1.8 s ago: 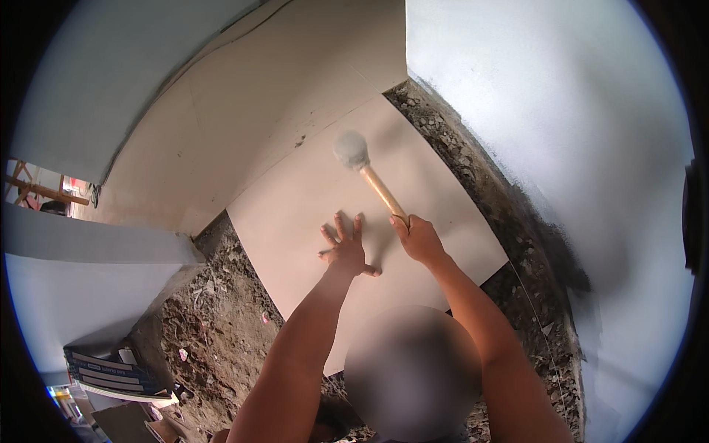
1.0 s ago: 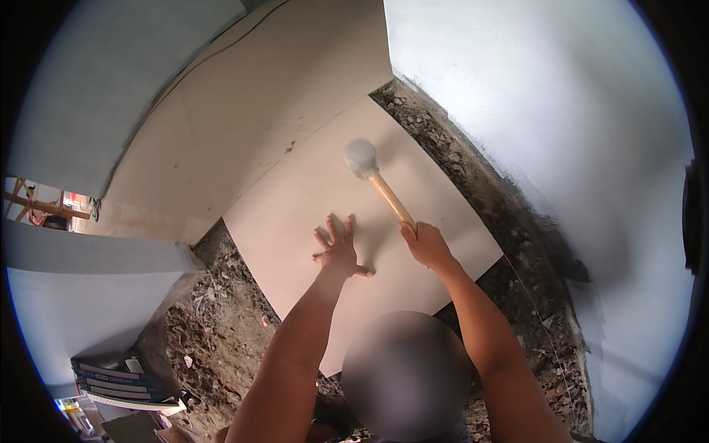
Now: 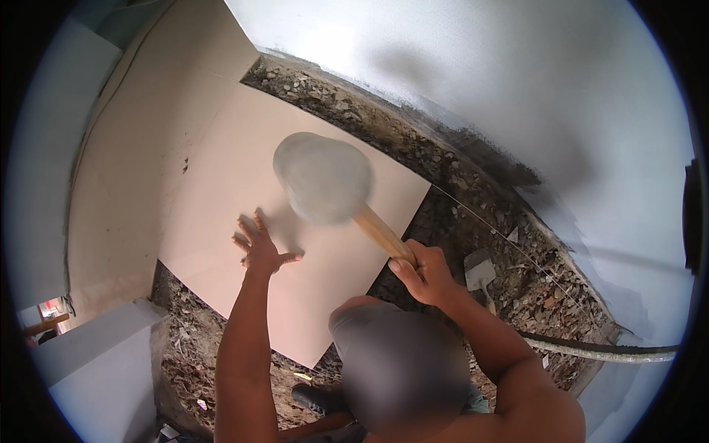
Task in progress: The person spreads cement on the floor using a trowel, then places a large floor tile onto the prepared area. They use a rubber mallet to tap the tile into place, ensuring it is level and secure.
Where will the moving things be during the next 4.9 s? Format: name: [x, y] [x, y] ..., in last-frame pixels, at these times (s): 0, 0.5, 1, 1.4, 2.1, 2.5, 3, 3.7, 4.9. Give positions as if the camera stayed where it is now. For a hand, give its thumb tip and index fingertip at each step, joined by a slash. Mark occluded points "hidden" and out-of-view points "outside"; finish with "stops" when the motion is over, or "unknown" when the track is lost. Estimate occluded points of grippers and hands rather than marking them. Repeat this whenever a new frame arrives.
rubber mallet with wooden handle: [360, 214] [400, 217] [297, 213] [294, 218] stops
steel trowel with wooden handle: [482, 279] [482, 279] [482, 279] [482, 276] [273, 78] [263, 79] [365, 137] [439, 171] [384, 310]
left hand: [299, 261]/[255, 216] [299, 258]/[255, 211] [291, 258]/[247, 251] [290, 254]/[249, 253] [316, 246]/[280, 244] [318, 245]/[282, 245] [310, 243]/[276, 243] [332, 253]/[274, 240] [338, 274]/[285, 235]
right hand: [390, 261]/[405, 267] [406, 251]/[414, 254] [359, 250]/[363, 233] [480, 306]/[491, 295] [284, 79]/[297, 74] [271, 74]/[280, 70] [381, 126]/[402, 119] [458, 173]/[465, 170] [429, 286]/[422, 276]

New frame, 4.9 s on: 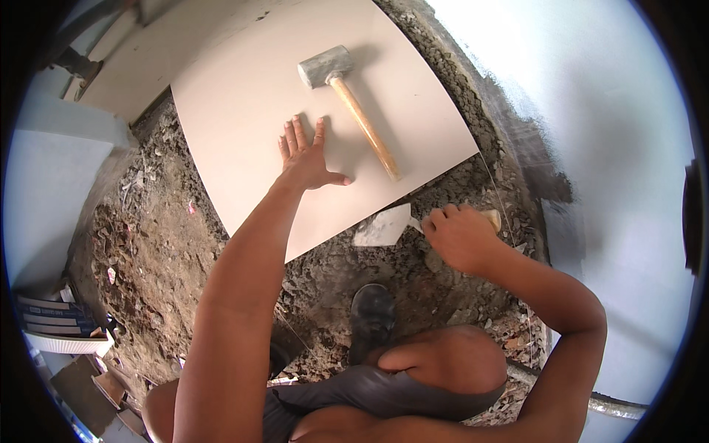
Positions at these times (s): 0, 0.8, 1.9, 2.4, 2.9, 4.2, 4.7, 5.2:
rubber mallet with wooden handle: [350, 102] [350, 102] [353, 89] [255, 81] [291, 98] [326, 202] [323, 131] [382, 29]
steel trowel with wooden handle: [403, 225] [506, 184] [445, 282] stops
left hand: [347, 187]/[318, 120] [325, 189]/[316, 122] [302, 198]/[269, 149] [295, 181]/[248, 163] [295, 181]/[251, 162] [267, 193]/[255, 143] [279, 194]/[261, 139] [329, 173]/[313, 109]
right hand: [444, 237]/[440, 225] [526, 203]/[530, 200] [396, 134]/[405, 127] [302, 130]/[318, 136] [350, 134]/[367, 151] [389, 224]/[404, 221] [389, 193]/[400, 198] [406, 91]/[408, 118]

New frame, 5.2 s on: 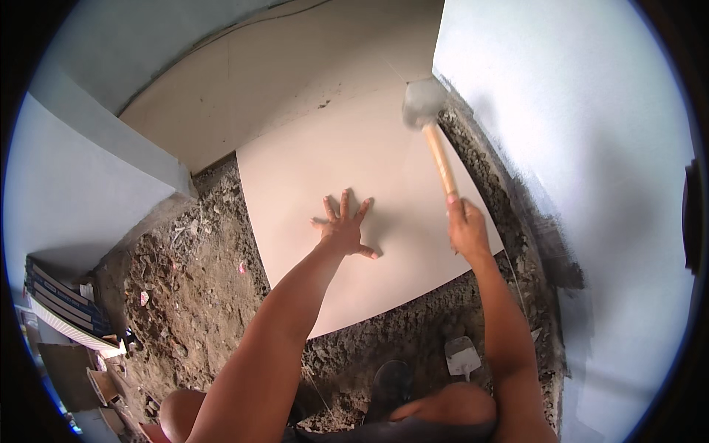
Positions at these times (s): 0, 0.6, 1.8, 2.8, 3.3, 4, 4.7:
rubber mallet with wooden handle: [434, 142] [409, 135] [470, 188] [433, 182] [404, 197] stops
left hand: [376, 260]/[369, 201] [383, 259]/[375, 199] [377, 259]/[375, 200] [386, 262]/[380, 204] [369, 209]/[341, 181] [368, 211]/[344, 185] [282, 152]/[259, 146]
right hand: [449, 198]/[449, 220] [416, 184]/[420, 197] [469, 269]/[469, 277] [448, 220]/[454, 230] [433, 207]/[445, 207] [393, 98]/[401, 87] [394, 105]/[402, 91]

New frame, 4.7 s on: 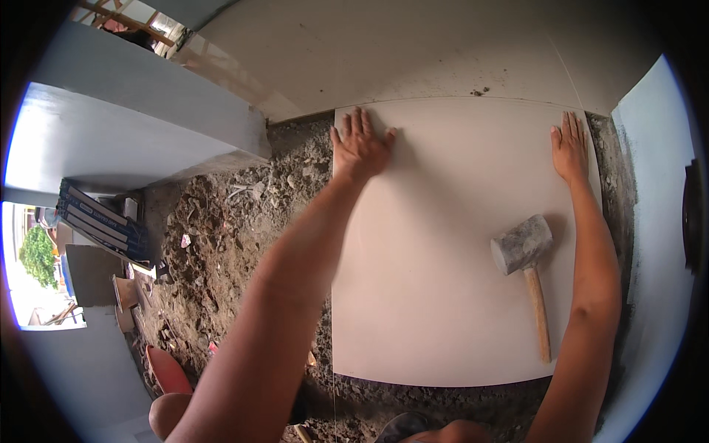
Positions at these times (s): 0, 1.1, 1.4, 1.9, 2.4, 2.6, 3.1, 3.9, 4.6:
rubber mallet with wooden handle: [532, 279] [532, 274] [569, 239] [604, 173] [607, 193] [568, 191] [570, 212] [529, 207] [492, 171]
left hand: [397, 133]/[365, 111] [474, 295]/[459, 215] [482, 305]/[487, 219] unknown
right hand: [553, 128]/[566, 113] [528, 324]/[545, 316] [545, 304]/[545, 308] [578, 250]/[564, 260] [568, 264]/[558, 267] [554, 257]/[548, 272] [551, 270]/[548, 285] [527, 267]/[526, 280] [477, 257]/[492, 262]

